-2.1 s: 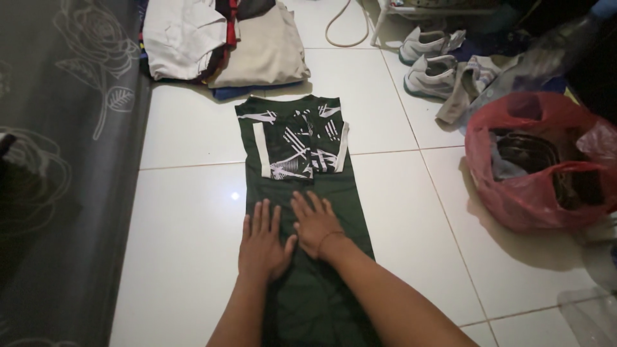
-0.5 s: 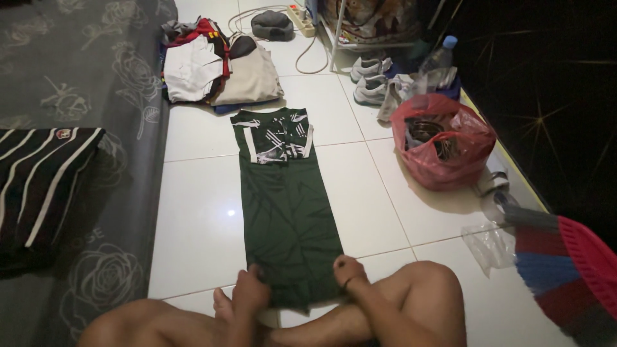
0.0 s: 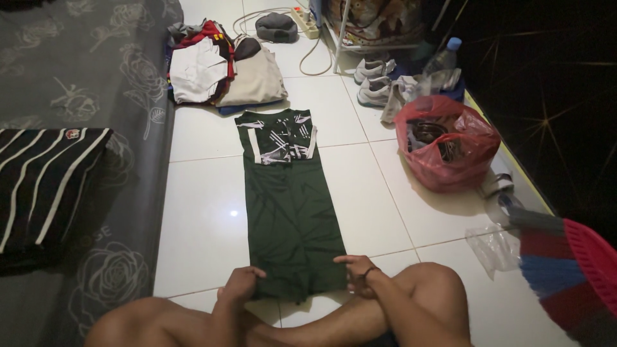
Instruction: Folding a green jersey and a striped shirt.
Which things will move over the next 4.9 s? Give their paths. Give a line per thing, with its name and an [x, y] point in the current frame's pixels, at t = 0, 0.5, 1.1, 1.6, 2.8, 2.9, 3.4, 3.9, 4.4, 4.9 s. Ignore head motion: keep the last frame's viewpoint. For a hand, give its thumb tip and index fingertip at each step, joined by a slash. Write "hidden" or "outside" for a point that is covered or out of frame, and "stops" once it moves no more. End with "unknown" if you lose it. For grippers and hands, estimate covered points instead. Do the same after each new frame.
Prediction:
green jersey with white trim: [290, 200] [289, 200] [289, 198] [286, 191] [287, 182] [287, 185] [285, 185] [287, 185] [286, 185] [284, 180]
left hand: [250, 275]/[263, 278] [257, 270]/[266, 268] [255, 277]/[262, 264] [251, 245]/[256, 243] [252, 196]/[260, 188] [249, 196]/[252, 194] [270, 189]/[261, 176] [271, 196]/[268, 193] [271, 196]/[266, 190] [273, 189]/[267, 171]
right hand: [353, 267]/[336, 261] [347, 265]/[343, 256] [353, 254]/[349, 249] [344, 232]/[340, 232] [324, 190]/[315, 177] [327, 186]/[321, 179] [315, 187]/[318, 173] [314, 193]/[311, 188] [310, 187]/[307, 183] [308, 185]/[308, 176]

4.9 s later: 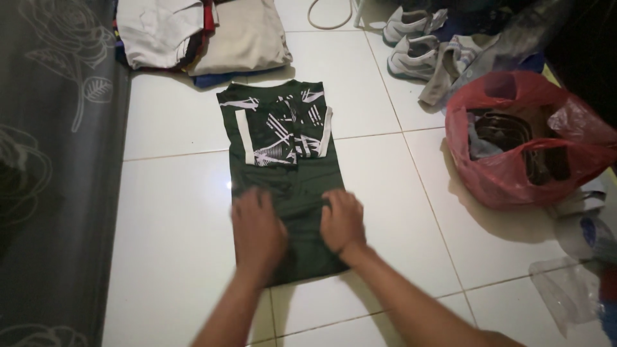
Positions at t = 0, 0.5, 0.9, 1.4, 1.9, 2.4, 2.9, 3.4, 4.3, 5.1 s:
green jersey with white trim: [287, 183] [289, 181] [283, 183] [284, 186] [285, 212] [294, 222] [295, 231] [293, 237] [294, 233] [297, 260]
left hand: [276, 219]/[268, 194] [290, 234]/[270, 208] [247, 259]/[225, 242] [244, 276]/[238, 270] [239, 322]/[238, 306] [243, 331]/[245, 324] [249, 344]/[248, 338] outside/[257, 328] outside/[264, 333] outside
right hand: [324, 210]/[324, 197] [313, 230]/[322, 206] [345, 242]/[349, 233] [351, 260]/[350, 257] [365, 305]/[356, 293] [374, 318]/[367, 309] [372, 328]/[369, 318] outside/[353, 313] [361, 343]/[347, 313] outside/[358, 330]

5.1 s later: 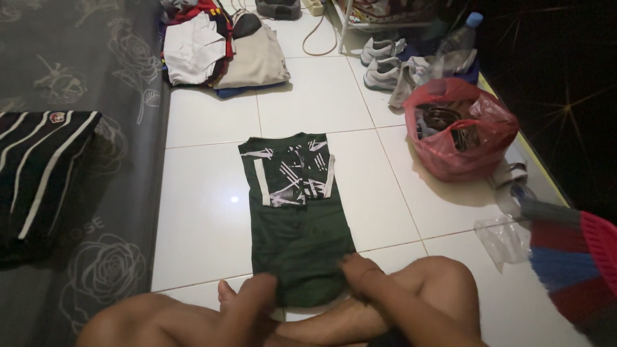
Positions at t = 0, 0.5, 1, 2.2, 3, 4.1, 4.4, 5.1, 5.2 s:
green jersey with white trim: [297, 218] [294, 203] [298, 181] [296, 166] [292, 170] stops
left hand: [272, 302]/[268, 299] [262, 263]/[263, 257] [253, 178]/[256, 173] [261, 129]/[252, 116] [270, 145]/[249, 131] [280, 180]/[271, 161] [265, 186]/[249, 168] [285, 172]/[273, 161] [290, 167]/[280, 158]
right hand: [358, 289]/[345, 269] [355, 248]/[347, 240] [345, 168]/[342, 165] [320, 128]/[323, 120] [302, 143]/[313, 127] [308, 175]/[312, 157] [337, 170]/[347, 157] [319, 149]/[328, 151] [319, 147]/[324, 150]

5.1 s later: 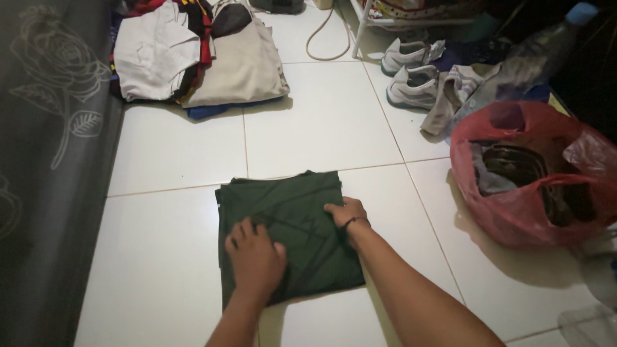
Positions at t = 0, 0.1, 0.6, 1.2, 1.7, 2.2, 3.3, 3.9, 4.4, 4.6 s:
green jersey with white trim: [291, 237] [292, 238] [274, 233] [259, 251] [256, 329] outside [292, 286] [294, 291] [293, 283] [293, 283]
left hand: [279, 247]/[262, 230] [285, 240]/[272, 226] [318, 174]/[294, 181] [249, 211]/[253, 191] [200, 337]/[255, 293] outside [228, 266]/[206, 269] [224, 277]/[211, 276] [235, 246]/[206, 245] [228, 244]/[217, 240]
right hand: [326, 206]/[338, 204] [327, 205]/[333, 204] [296, 208]/[298, 196] [264, 277]/[269, 223] [359, 299]/[371, 234] outside [340, 244]/[354, 243] [350, 248]/[358, 248] [327, 234]/[333, 234] [326, 226]/[329, 229]

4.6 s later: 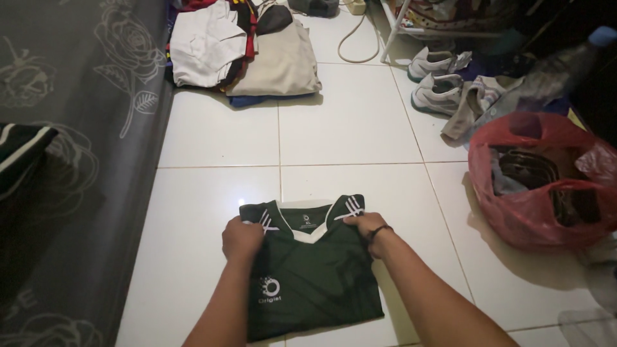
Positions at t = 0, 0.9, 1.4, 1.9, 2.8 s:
green jersey with white trim: [310, 268] [110, 181] outside outside outside
left hand: [256, 227]/[245, 223] outside outside outside outside
right hand: [345, 218]/[346, 221] [171, 79]/[172, 66] outside outside outside

